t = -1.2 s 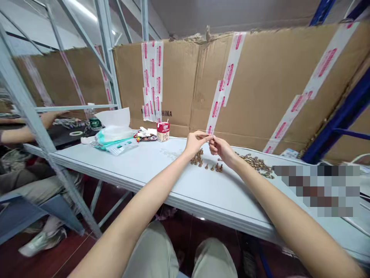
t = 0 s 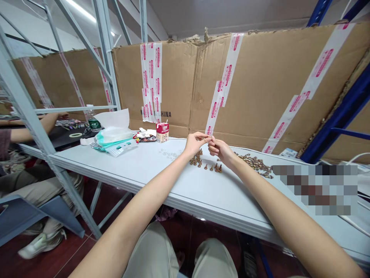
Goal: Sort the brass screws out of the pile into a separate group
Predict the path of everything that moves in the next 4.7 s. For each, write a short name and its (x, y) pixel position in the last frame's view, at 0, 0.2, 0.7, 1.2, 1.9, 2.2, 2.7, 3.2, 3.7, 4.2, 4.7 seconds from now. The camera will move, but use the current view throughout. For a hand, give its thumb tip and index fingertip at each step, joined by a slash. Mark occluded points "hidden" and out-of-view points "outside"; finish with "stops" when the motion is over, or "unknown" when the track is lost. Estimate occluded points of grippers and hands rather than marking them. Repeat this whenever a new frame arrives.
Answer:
small brass screw: (212, 138) (211, 138) (222, 151) hidden hidden hidden hidden hidden hidden hidden hidden
small brass screw: hidden hidden hidden hidden (202, 151) (202, 150) (204, 142) (205, 142) (204, 138) (207, 138) (209, 138)
left hand: (212, 138)/(211, 138) (212, 138)/(212, 138) (187, 149)/(185, 144) (183, 156)/(182, 153) (183, 150)/(183, 149) (188, 145)/(187, 146) (197, 143)/(196, 146) (204, 143)/(203, 145) (204, 135)/(204, 137) (208, 137)/(207, 138) (210, 137)/(209, 137)
right hand: (210, 135)/(214, 146) (211, 135)/(213, 145) (219, 151)/(224, 156) (216, 151)/(220, 151) (202, 153)/(204, 152) (202, 154)/(203, 150) (204, 147)/(202, 146) (205, 143)/(205, 142) (205, 140)/(207, 140) (207, 137)/(208, 141) (211, 133)/(206, 143)

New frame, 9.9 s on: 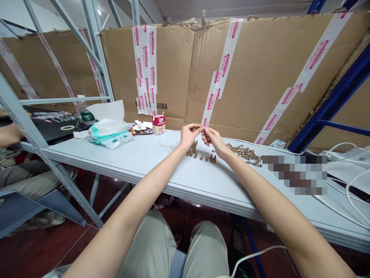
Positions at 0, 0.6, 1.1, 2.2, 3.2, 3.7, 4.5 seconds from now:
small brass screw: (205, 128) (205, 129) (205, 127) (206, 128) (206, 128) (207, 130) (219, 144)
left hand: (206, 127)/(204, 128) (206, 127)/(205, 128) (206, 127)/(203, 129) (207, 127)/(204, 129) (207, 127)/(204, 129) (204, 128)/(203, 128) (181, 138)/(182, 137)
right hand: (205, 126)/(204, 134) (205, 126)/(206, 135) (205, 127)/(205, 134) (205, 127)/(205, 134) (205, 127)/(205, 134) (209, 128)/(209, 135) (217, 148)/(219, 151)

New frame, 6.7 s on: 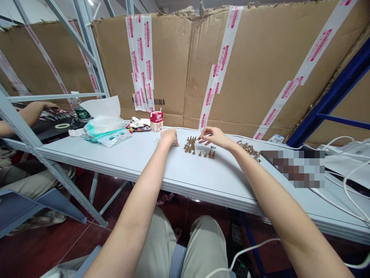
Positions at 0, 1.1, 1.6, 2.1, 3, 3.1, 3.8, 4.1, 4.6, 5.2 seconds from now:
small brass screw: (199, 138) (198, 137) (198, 137) (199, 135) (198, 130) (198, 131) (198, 128) (200, 129) (200, 129) (201, 125)
left hand: (178, 146)/(177, 143) (183, 140)/(182, 139) (197, 134)/(194, 135) (200, 135)/(198, 135) (201, 128)/(199, 128) (201, 128)/(199, 128) (201, 125)/(200, 127) (202, 127)/(201, 127) (201, 126)/(201, 128) (202, 124)/(201, 124)
right hand: (199, 138)/(203, 137) (199, 137)/(198, 139) (198, 139)/(199, 139) (199, 137)/(201, 137) (198, 131)/(199, 130) (197, 132)/(198, 130) (199, 128)/(201, 129) (200, 127)/(202, 129) (201, 126)/(202, 128) (201, 125)/(203, 125)

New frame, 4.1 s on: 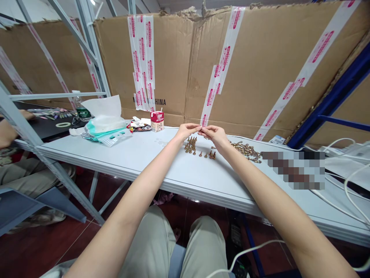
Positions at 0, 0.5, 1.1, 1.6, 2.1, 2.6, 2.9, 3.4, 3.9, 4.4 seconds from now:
right hand: (201, 127)/(203, 129) (202, 127)/(203, 129) (202, 126)/(204, 126) (206, 122)/(203, 128) stops

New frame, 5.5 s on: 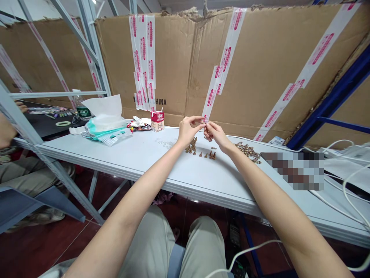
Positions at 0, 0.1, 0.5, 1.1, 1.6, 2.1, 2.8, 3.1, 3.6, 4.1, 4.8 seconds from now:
left hand: (206, 125)/(206, 118) (206, 125)/(206, 118) (206, 125)/(206, 123) (205, 124)/(205, 122) (206, 126)/(206, 124) stops

